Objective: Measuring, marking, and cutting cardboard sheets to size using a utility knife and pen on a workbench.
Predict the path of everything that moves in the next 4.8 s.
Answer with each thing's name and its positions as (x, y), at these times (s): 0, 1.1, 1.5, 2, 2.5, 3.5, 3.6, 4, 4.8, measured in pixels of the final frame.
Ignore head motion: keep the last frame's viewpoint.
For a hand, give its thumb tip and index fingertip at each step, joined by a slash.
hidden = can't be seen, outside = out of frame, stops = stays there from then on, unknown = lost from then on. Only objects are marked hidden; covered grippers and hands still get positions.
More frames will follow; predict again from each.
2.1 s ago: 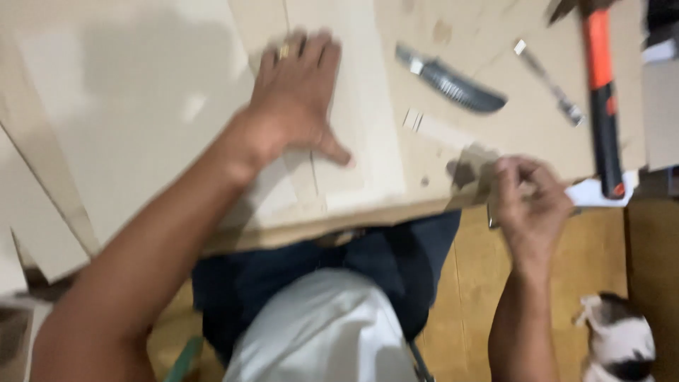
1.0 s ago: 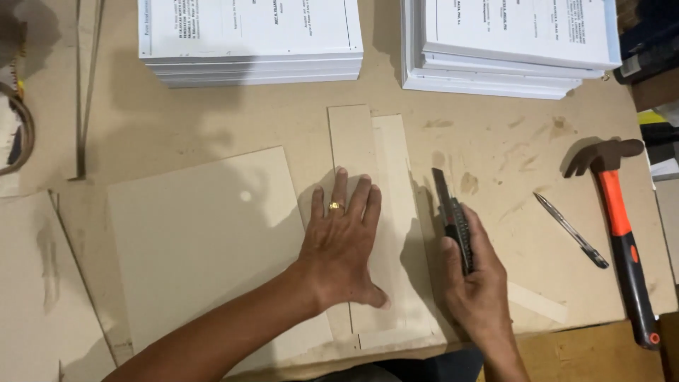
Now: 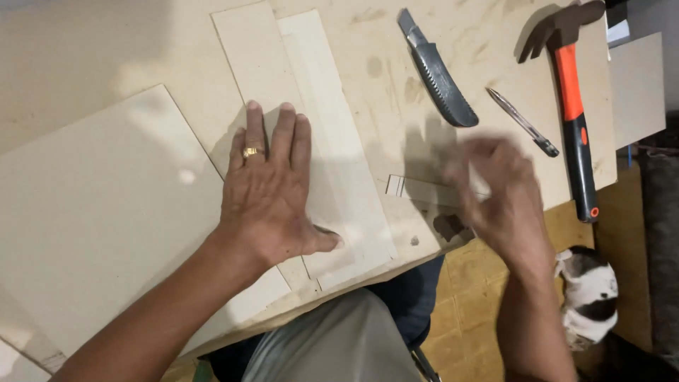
small cardboard measuring strip with pen marks: (446, 195) (365, 13) (369, 13) (372, 16) (373, 18) (427, 237) (423, 242) (428, 240) (432, 235)
right hand: (447, 169)/(446, 137) (330, 66)/(310, 37) (329, 65)/(309, 42) (329, 67)/(309, 44) (328, 67)/(308, 44) (391, 242)/(372, 225) (387, 241)/(368, 228) (383, 242)/(366, 227) (381, 241)/(366, 227)

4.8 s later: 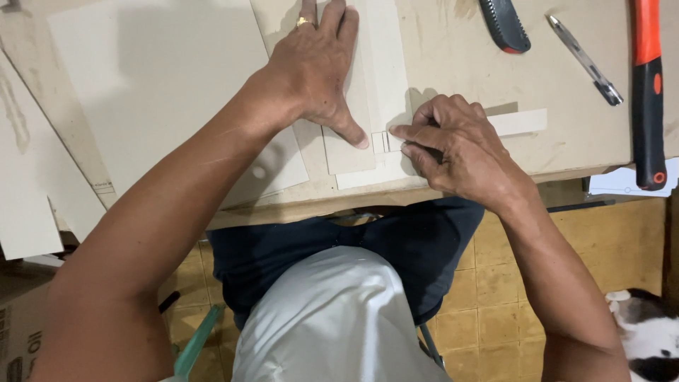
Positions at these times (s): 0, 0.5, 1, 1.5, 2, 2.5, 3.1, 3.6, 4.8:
black utility knife: (502, 21) (502, 21) (502, 21) (502, 21) (502, 21) outside outside outside (378, 191)
small cardboard measuring strip with pen marks: (460, 131) (462, 130) (461, 131) (460, 131) (492, 118) stops
left hand: (362, 151)/(350, 18) (364, 152)/(349, 16) (361, 151)/(350, 15) (363, 150)/(348, 11) (348, 131)/(346, 12) (350, 130)/(344, 3) (348, 129)/outside (349, 129)/(343, 1) (353, 140)/outside
right hand: (407, 154)/(393, 134) (407, 155)/(393, 133) (407, 155)/(394, 132) (407, 154)/(393, 132) (471, 80)/(475, 44) (440, 20)/outside outside outside (378, 244)/(387, 199)

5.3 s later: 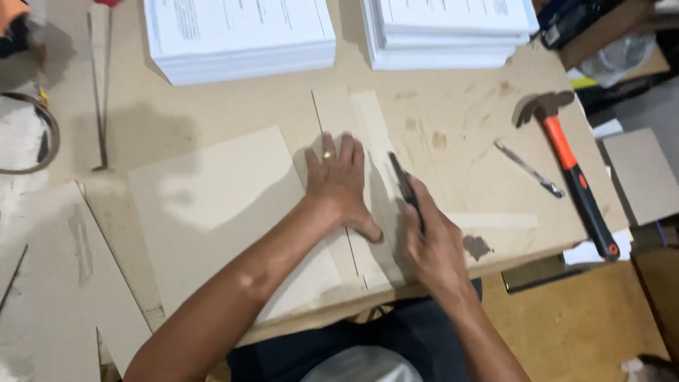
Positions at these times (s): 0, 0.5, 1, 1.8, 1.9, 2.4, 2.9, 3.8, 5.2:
black utility knife: (406, 189) (364, 126) (357, 119) (409, 288) (408, 290) (411, 202) (363, 124) (402, 274) (400, 219)
right hand: (411, 210)/(413, 179) (372, 147)/(372, 119) (362, 141)/(359, 116) (416, 331)/(417, 289) (416, 335)/(417, 292) (413, 224)/(414, 192) (372, 144)/(371, 117) (409, 305)/(408, 265) (396, 240)/(407, 225)

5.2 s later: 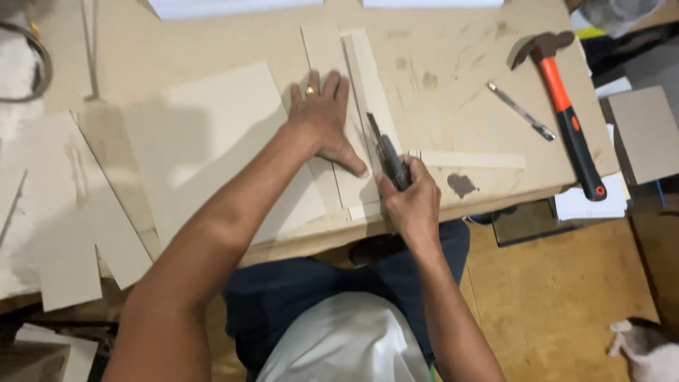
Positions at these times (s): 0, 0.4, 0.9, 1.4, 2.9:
black utility knife: (388, 157) (385, 179) (395, 231) (375, 168) (445, 85)
long narrow plain cardboard strip: (373, 111) (375, 116) (375, 116) (372, 114) (233, 238)
left hand: (365, 178)/(346, 80) (362, 180)/(361, 86) (361, 181)/(361, 86) (362, 179)/(348, 81) (221, 214)/(227, 194)
right hand: (382, 175)/(395, 163) (387, 197)/(391, 163) (398, 257)/(400, 218) (373, 190)/(388, 176) (482, 101)/(486, 79)

